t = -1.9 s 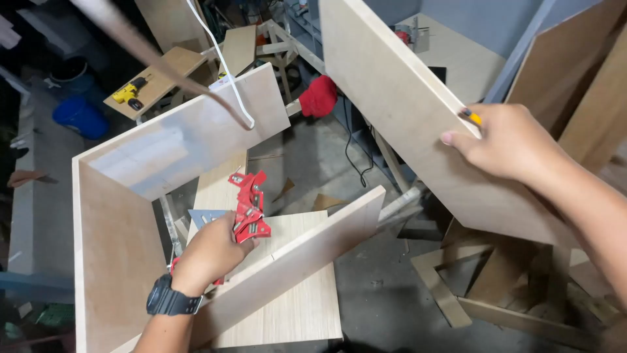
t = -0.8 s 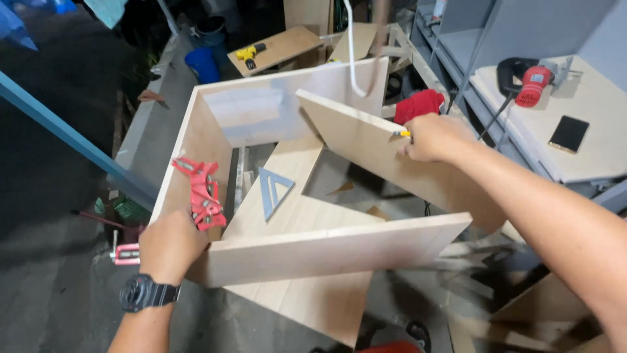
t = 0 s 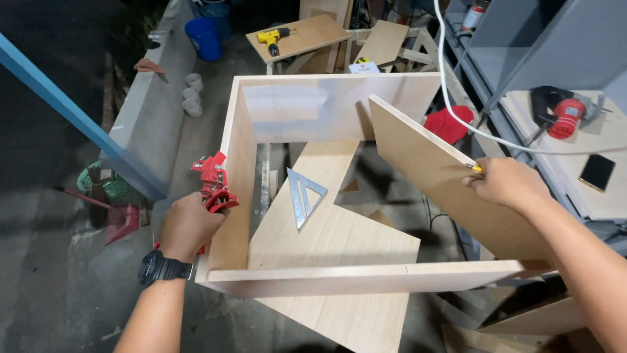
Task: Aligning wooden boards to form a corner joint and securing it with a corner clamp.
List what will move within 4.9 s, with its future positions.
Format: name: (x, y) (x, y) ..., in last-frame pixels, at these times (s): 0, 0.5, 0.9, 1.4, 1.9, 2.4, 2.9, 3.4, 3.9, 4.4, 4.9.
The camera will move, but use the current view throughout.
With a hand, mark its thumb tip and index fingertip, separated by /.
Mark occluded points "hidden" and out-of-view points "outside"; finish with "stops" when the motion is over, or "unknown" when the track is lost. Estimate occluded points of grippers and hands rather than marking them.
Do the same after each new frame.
loose plywood board: (446, 186) (415, 166) (394, 176) (391, 182) (402, 178) (410, 181) stops
U-shaped plywood frame: (233, 176) (233, 176) (233, 176) (233, 176) (233, 176) (226, 152) (229, 135) (227, 131) (223, 124) (220, 122) (217, 115)
red corner clamps: (214, 184) (214, 160) (209, 162) (178, 177) (179, 172) (207, 137) (211, 125) stops
yellow pencil: (475, 169) (441, 141) (416, 158) (408, 166) (420, 166) (431, 169) (434, 172) stops
left hand: (224, 209)/(208, 218) (230, 184)/(217, 188) (222, 194)/(209, 199) (196, 205)/(176, 214) (197, 200)/(179, 208) (211, 165)/(199, 163) (214, 154)/(206, 150) (213, 153)/(206, 146) (210, 151)/(204, 145) stops
right hand: (468, 180)/(480, 179) (429, 154)/(434, 151) (401, 168)/(410, 172) (396, 174)/(410, 182) (408, 174)/(419, 183) (414, 183)/(430, 182) stops

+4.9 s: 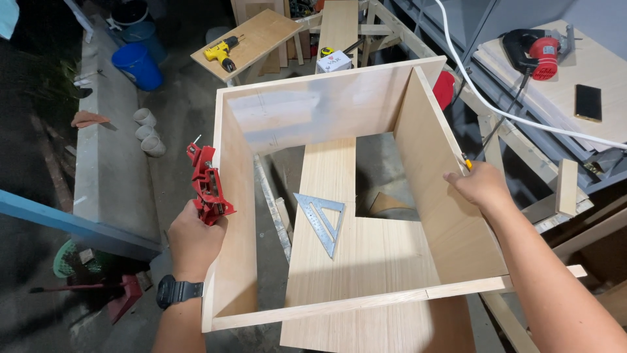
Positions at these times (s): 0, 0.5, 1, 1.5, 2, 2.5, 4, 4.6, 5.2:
U-shaped plywood frame: (235, 196) (233, 199) (249, 199) (249, 199) (249, 199) (249, 199) (249, 199) (240, 206) (237, 241)
red corner clamps: (208, 186) (208, 187) (238, 206) (329, 261) (330, 261) (364, 238) (384, 271) stops
yellow pencil: (467, 163) (467, 164) (483, 200) (480, 208) (482, 208) (483, 208) (491, 211) (486, 209) (493, 203)
left hand: (220, 217)/(212, 210) (219, 214)/(211, 215) (236, 240)/(220, 249) (315, 298)/(304, 289) (311, 298)/(306, 281) (335, 238)/(340, 240) (391, 231)/(379, 218) (222, 297)/(224, 285) (238, 343)/(235, 331)
right hand: (448, 177)/(461, 177) (448, 176)/(462, 176) (465, 210)/(473, 201) (465, 214)/(466, 212) (464, 213)/(480, 198) (464, 214)/(478, 202) (470, 212)/(479, 204) (468, 213)/(477, 205) (474, 210)/(485, 194)

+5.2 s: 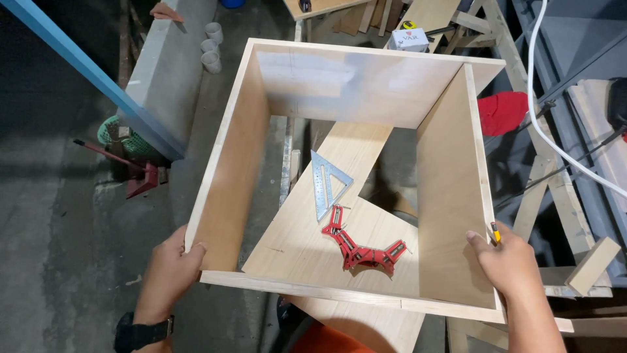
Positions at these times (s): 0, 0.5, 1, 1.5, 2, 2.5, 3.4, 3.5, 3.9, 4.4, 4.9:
loose plywood board: (454, 191) (454, 188) (443, 185) (384, 175) (238, 150) (120, 242) (125, 220) (125, 217) (126, 210) (169, 120) (210, 57)
U-shaped plywood frame: (232, 157) (232, 158) (232, 156) (232, 158) (221, 203) (221, 203) (249, 119) (245, 120) (257, 135) (301, 118) (324, 107)
yellow pencil: (496, 234) (493, 235) (484, 235) (502, 279) (439, 305) (269, 325) (452, 76) (456, 73) (494, 91) (575, 149) (596, 246)
left hand: (200, 243)/(203, 235) (198, 245)/(201, 236) (200, 240)/(200, 235) (201, 228)/(194, 215) (200, 227)/(193, 213) (150, 278)/(173, 260) unknown
right hand: (472, 233)/(494, 224) (470, 233)/(492, 225) (463, 233)/(475, 229) (485, 271)/(489, 264) (422, 274)/(408, 229) (260, 275)/(226, 265) (453, 80)/(456, 55) (465, 77)/(463, 64) (493, 94)/(493, 88) (571, 150)/(583, 150) (583, 235)/(602, 248)

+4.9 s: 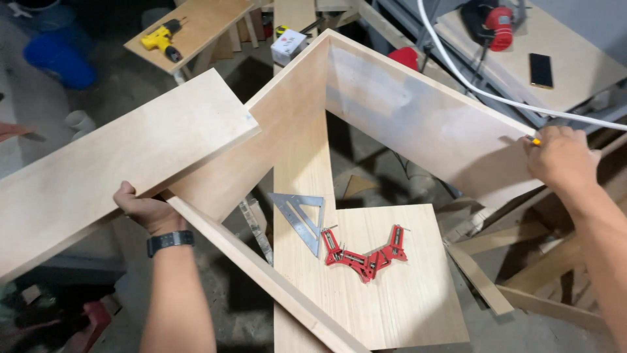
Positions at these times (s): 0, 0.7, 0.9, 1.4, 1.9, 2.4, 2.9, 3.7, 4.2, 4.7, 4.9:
loose plywood board: (113, 167) (119, 157) (122, 131) (134, 128) (135, 210) outside outside outside outside outside outside
U-shaped plywood frame: (260, 147) (270, 138) (278, 129) (286, 114) (296, 103) (288, 108) (304, 140) (308, 134) (307, 136) (312, 134) (311, 133)
yellow pencil: (535, 141) (557, 191) (563, 196) (562, 199) (562, 198) (555, 183) (555, 211) (560, 223) (536, 209) (542, 214) (542, 212)
left hand: (124, 187)/(135, 190) (137, 164)/(145, 175) (144, 146)/(148, 163) (145, 139)/(155, 138) (127, 239)/(133, 229) outside outside outside outside outside outside
right hand: (523, 139)/(538, 140) (549, 185)/(561, 188) (555, 189)/(566, 200) (553, 194)/(567, 209) (555, 197)/(570, 199) (544, 185)/(556, 191) (548, 219)/(570, 221) (544, 225)/(554, 228) (526, 219)/(542, 224) (527, 221)/(537, 229) (524, 220)/(535, 225)

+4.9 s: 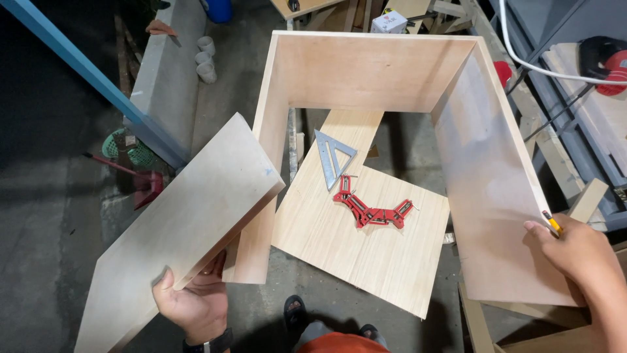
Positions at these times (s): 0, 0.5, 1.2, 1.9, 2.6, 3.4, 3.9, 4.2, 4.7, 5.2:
loose plywood board: (178, 227) (156, 225) (190, 223) (306, 210) (377, 274) (369, 311) (364, 334) outside (407, 293) (405, 252)
yellow pencil: (554, 224) (561, 209) (451, 233) (441, 227) (418, 287) (401, 340) outside (414, 332) (444, 276) (432, 239)
left hand: (168, 270)/(180, 235) (158, 272)/(168, 233) (263, 306)/(259, 296) (360, 316)/(356, 287) (375, 345)/outside (362, 343)/(350, 339) outside/(345, 352) outside (205, 320)/(211, 288) (259, 269)/(244, 244)
right hand: (530, 222)/(542, 238) (527, 213)/(560, 193) (416, 233)/(417, 217) (414, 230)/(416, 206) (405, 281)/(403, 265) (395, 318)/(393, 298) (371, 349)/(364, 346) (404, 339)/(402, 323) (424, 286)/(436, 268) (416, 247)/(429, 235)

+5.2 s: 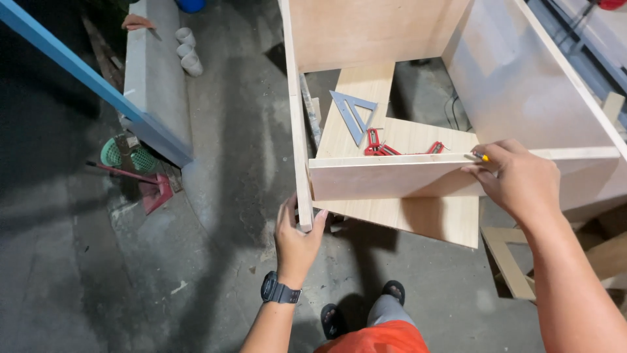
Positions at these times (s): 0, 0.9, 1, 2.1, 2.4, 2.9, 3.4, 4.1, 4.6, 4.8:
loose plywood board: (456, 176) (446, 162) (446, 163) (441, 163) (437, 163) (439, 161) (437, 162) (433, 164) stops
U-shaped plywood frame: (372, 29) (384, 2) (386, 1) (391, 3) (397, 1) stops
yellow pencil: (482, 157) (483, 148) (485, 151) (603, 132) (599, 136) (605, 132) (603, 133) (592, 137) (593, 142) (595, 142)
left hand: (322, 213)/(301, 193) (314, 213)/(303, 188) (314, 214)/(303, 189) (313, 179)/(314, 172) (311, 179)/(315, 174) stops
right hand: (468, 168)/(478, 155) (466, 152)/(471, 142) (467, 155)/(472, 143) (577, 151)/(577, 121) (576, 144)/(570, 129) (576, 141)/(582, 97) (574, 140)/(569, 126) (576, 141)/(570, 129) (577, 147)/(569, 134) (579, 148)/(569, 138)

